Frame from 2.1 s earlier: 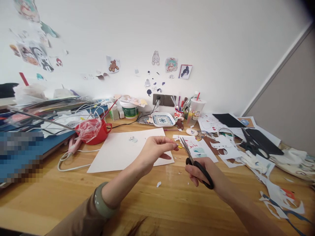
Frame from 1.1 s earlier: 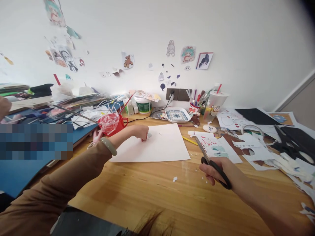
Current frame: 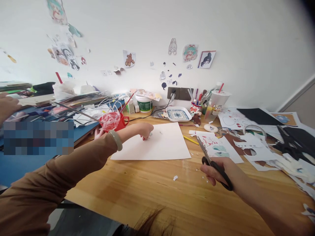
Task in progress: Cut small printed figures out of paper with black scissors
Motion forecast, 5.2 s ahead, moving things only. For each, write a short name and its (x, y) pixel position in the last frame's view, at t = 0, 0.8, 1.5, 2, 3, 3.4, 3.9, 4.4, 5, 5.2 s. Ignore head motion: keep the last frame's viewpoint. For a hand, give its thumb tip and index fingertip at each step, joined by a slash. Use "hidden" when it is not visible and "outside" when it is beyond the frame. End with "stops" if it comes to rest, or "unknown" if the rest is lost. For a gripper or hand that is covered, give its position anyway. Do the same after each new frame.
black-handled scissors: (211, 163) (218, 170) (241, 145) (253, 138) (270, 136) outside outside outside (289, 199) (285, 196)
triangular white paper scrap: hidden hidden (219, 165) (220, 165) outside stops
narrow white paper strip: hidden hidden (253, 193) (253, 193) (253, 193) (253, 193) (253, 193) (253, 193) (253, 193) (259, 199)
left hand: (150, 139)/(149, 138) (153, 131)/(152, 135) (222, 228)/(219, 184) (219, 169)/(216, 173) (210, 190)/(200, 161) (208, 174)/(208, 155) (224, 203)/(212, 170) (265, 205)/(243, 174) (246, 193)/(248, 192) (272, 215)/(260, 207)
right hand: (197, 164)/(213, 180) (205, 170)/(221, 179) (230, 143)/(238, 153) (239, 136)/(244, 151) (259, 132)/(244, 136) (302, 181)/(286, 176) outside/(305, 205) outside (281, 201)/(279, 199) (280, 200)/(279, 200)

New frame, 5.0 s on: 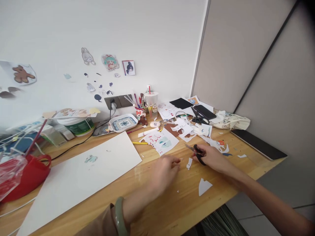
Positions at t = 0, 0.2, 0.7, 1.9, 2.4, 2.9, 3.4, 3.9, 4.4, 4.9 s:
black-handled scissors: (197, 153) (196, 152) (202, 144) (190, 144) (190, 143) (148, 146) (145, 137) (164, 120) (156, 126) (164, 119)
paper sheet printed with red and teal figures: (162, 141) (162, 141) (162, 141) (163, 140) (163, 127) (120, 105) (108, 104) (139, 127) (138, 141) (126, 130)
narrow white paper strip: (190, 163) (190, 162) (186, 154) hidden hidden hidden hidden hidden hidden hidden
left hand: (177, 166)/(180, 163) (192, 170)/(189, 168) (183, 154)/(185, 156) (145, 133)/(144, 132) (146, 125)/(146, 127) (122, 129)/(125, 126) (113, 128)/(115, 123) (136, 152)/(139, 147) (108, 139)/(113, 133) (106, 138)/(112, 133)
right hand: (195, 157)/(194, 156) (195, 156)/(195, 156) (193, 149)/(195, 150) (183, 146)/(182, 142) (183, 146)/(183, 142) (139, 148)/(141, 146) (136, 139)/(140, 143) (150, 123)/(155, 126) (146, 135)/(151, 133) (155, 118)/(154, 121)

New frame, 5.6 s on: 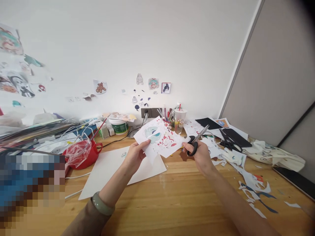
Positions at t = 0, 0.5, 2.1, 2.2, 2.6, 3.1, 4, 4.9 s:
black-handled scissors: (195, 142) (199, 140) (169, 168) (170, 167) (172, 163) (174, 162) (173, 166) (175, 164)
paper sheet printed with red and teal figures: (159, 138) (162, 142) (150, 131) (150, 131) (162, 138) (163, 146) (152, 135) (162, 135)
left hand: (150, 141)/(152, 137) (150, 142)/(152, 139) (151, 143)/(148, 141) (152, 143)/(149, 142) (159, 150)/(156, 149) (162, 153)/(159, 152) (155, 148)/(153, 146) (158, 150)/(156, 147)
right hand: (183, 142)/(185, 148) (187, 140)/(190, 145) (165, 172)/(167, 173) unknown

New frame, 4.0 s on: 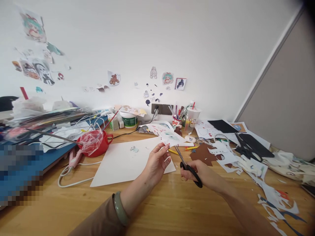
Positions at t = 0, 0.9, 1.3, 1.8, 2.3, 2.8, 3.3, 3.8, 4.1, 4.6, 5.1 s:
black-handled scissors: (187, 168) (189, 166) (189, 165) (187, 167) (210, 143) (210, 146) (192, 159) (194, 159) (194, 158) (195, 159) (191, 166)
paper sheet printed with red and teal figures: (166, 133) (177, 134) (184, 131) (198, 156) (198, 156) (203, 161) (213, 139) (228, 145) (228, 140) (223, 143) (199, 174)
small paper piece with a red figure: hidden hidden hidden hidden hidden hidden hidden hidden hidden (186, 140) (181, 150)
left hand: (169, 147)/(165, 144) (172, 149)/(169, 146) (174, 149)/(172, 147) (173, 148)/(171, 148) (182, 150)/(179, 147) (184, 143)/(183, 143) (185, 134)/(181, 135) (187, 133)/(182, 134) (188, 135)/(183, 136) (190, 138)/(185, 140) (184, 149)/(181, 151)
right hand: (179, 173)/(185, 180) (182, 169)/(190, 179) (182, 169)/(190, 179) (180, 170)/(190, 179) (204, 145)/(205, 151) (204, 144)/(204, 152) (187, 163)/(191, 173) (187, 160)/(186, 171) (187, 161)/(191, 170) (186, 158)/(194, 168) (184, 164)/(187, 175)

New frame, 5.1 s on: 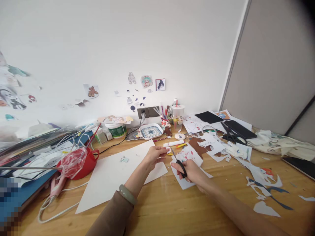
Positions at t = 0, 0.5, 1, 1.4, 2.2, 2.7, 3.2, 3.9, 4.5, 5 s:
black-handled scissors: (180, 165) (171, 159) (172, 168) stops
small paper piece with a red figure: (168, 150) (161, 142) (159, 150) (158, 151) (158, 152) (157, 151) stops
left hand: (171, 149)/(169, 151) (160, 143)/(158, 142) (159, 151)/(156, 152) (160, 152)/(156, 153) (159, 152)/(157, 154) (158, 152)/(156, 153) (157, 151)/(157, 152) (156, 151)/(156, 151) (158, 153)/(157, 155) (158, 152)/(157, 153)
right hand: (172, 163)/(178, 174) (164, 164)/(169, 170) (164, 172)/(169, 177) (163, 175)/(170, 179) (164, 174)/(175, 179) (165, 173)/(177, 180) stops

